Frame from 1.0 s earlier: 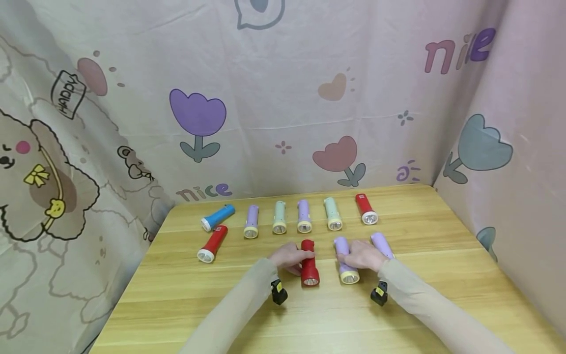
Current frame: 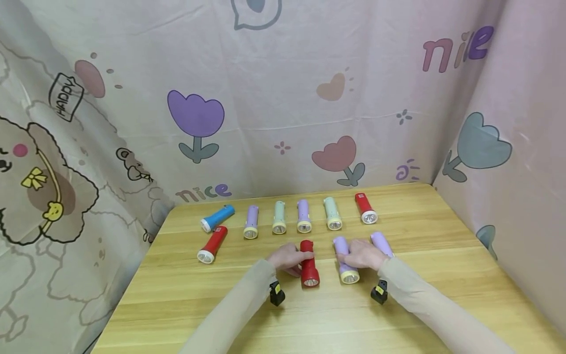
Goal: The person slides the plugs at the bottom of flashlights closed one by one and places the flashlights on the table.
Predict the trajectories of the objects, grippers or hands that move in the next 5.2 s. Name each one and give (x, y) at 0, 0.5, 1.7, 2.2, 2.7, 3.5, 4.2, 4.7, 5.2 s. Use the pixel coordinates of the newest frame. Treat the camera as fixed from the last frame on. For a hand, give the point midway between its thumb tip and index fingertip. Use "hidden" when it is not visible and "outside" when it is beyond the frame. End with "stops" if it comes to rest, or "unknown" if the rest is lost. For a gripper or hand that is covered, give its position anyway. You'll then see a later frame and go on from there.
red flashlight with white rim: (213, 244) (213, 244) hidden (213, 244) (213, 243) (214, 243) (215, 241) (238, 226) (275, 223)
left hand: (305, 262) (304, 261) (221, 230) (206, 237) (207, 241) (210, 249) (212, 248) (235, 232) (275, 226)
right hand: (340, 263) (340, 261) (273, 244) (256, 247) (251, 250) (252, 252) (264, 250) (285, 238) (309, 224)

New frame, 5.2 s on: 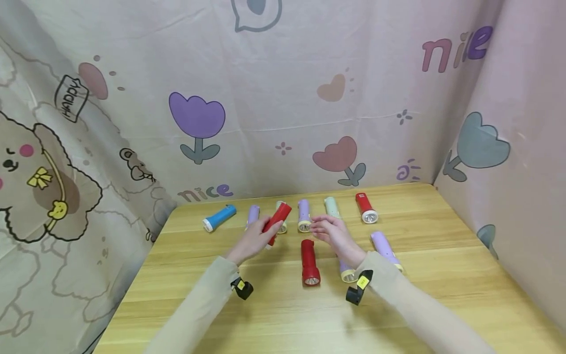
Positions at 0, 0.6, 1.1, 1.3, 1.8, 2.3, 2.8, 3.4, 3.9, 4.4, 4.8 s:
red flashlight with white rim: (276, 222) (292, 231) (296, 234) (296, 236) (300, 242) (298, 247) (297, 243) (295, 234) (294, 231) (294, 229) (296, 233)
left hand: (275, 225) (292, 235) (296, 239) (300, 242) (301, 246) (299, 250) (299, 244) (298, 235) (295, 232) (297, 228) (297, 233)
right hand: (309, 223) (306, 219) (302, 223) (303, 225) (305, 228) (306, 230) (311, 212) (303, 214) (306, 217) (304, 213) (304, 218)

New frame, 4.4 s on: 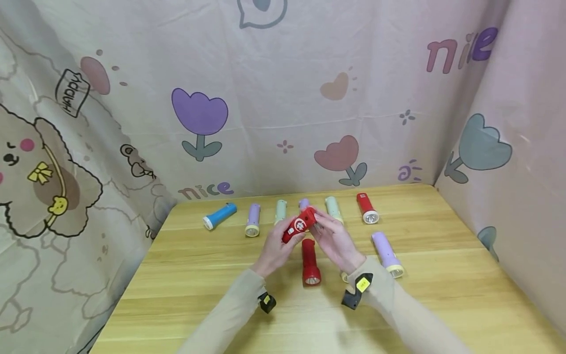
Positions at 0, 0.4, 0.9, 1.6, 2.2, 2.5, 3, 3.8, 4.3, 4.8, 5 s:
red flashlight with white rim: (296, 228) (298, 233) (297, 232) (295, 238) (295, 239) (294, 241) (292, 239) (279, 238) (276, 252) (280, 260) (282, 260)
left hand: (298, 228) (298, 232) (297, 232) (296, 239) (296, 240) (296, 241) (292, 243) (279, 241) (275, 254) (279, 261) (280, 261)
right hand: (306, 213) (306, 218) (307, 217) (303, 223) (302, 225) (300, 226) (297, 224) (296, 241) (301, 254) (303, 258) (302, 260)

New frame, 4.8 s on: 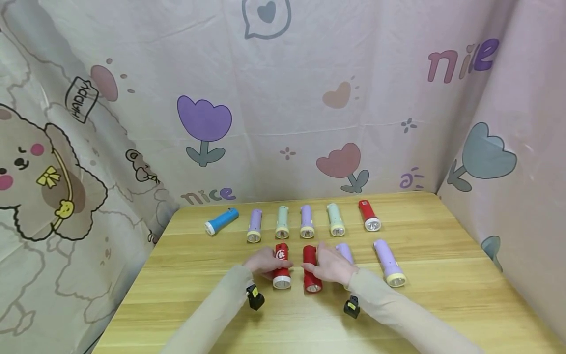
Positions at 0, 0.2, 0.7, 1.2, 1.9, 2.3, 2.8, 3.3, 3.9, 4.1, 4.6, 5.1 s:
left hand: (281, 266) (281, 267) (283, 267) (282, 268) (280, 269) (281, 269) (280, 267) (269, 261) (229, 222) stops
right hand: (304, 264) (304, 266) (303, 270) (303, 270) (304, 270) (304, 270) (304, 269) (306, 259) (289, 247) (286, 248) (280, 248) (279, 250)

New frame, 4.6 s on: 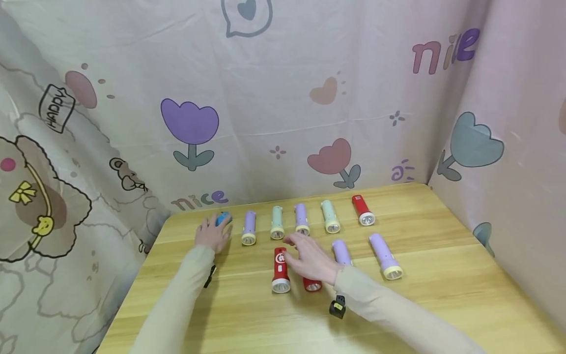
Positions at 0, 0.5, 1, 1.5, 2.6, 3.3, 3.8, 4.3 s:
blue flashlight: (218, 223) (218, 225) (220, 235) (219, 243) (237, 238) (275, 244) (287, 247) (288, 247)
left hand: (223, 224) (219, 226) (217, 233) (215, 245) (236, 235) (278, 242) (290, 251) (289, 248)
right hand: (276, 250) (275, 253) (275, 253) (276, 255) (289, 247) (300, 232) stops

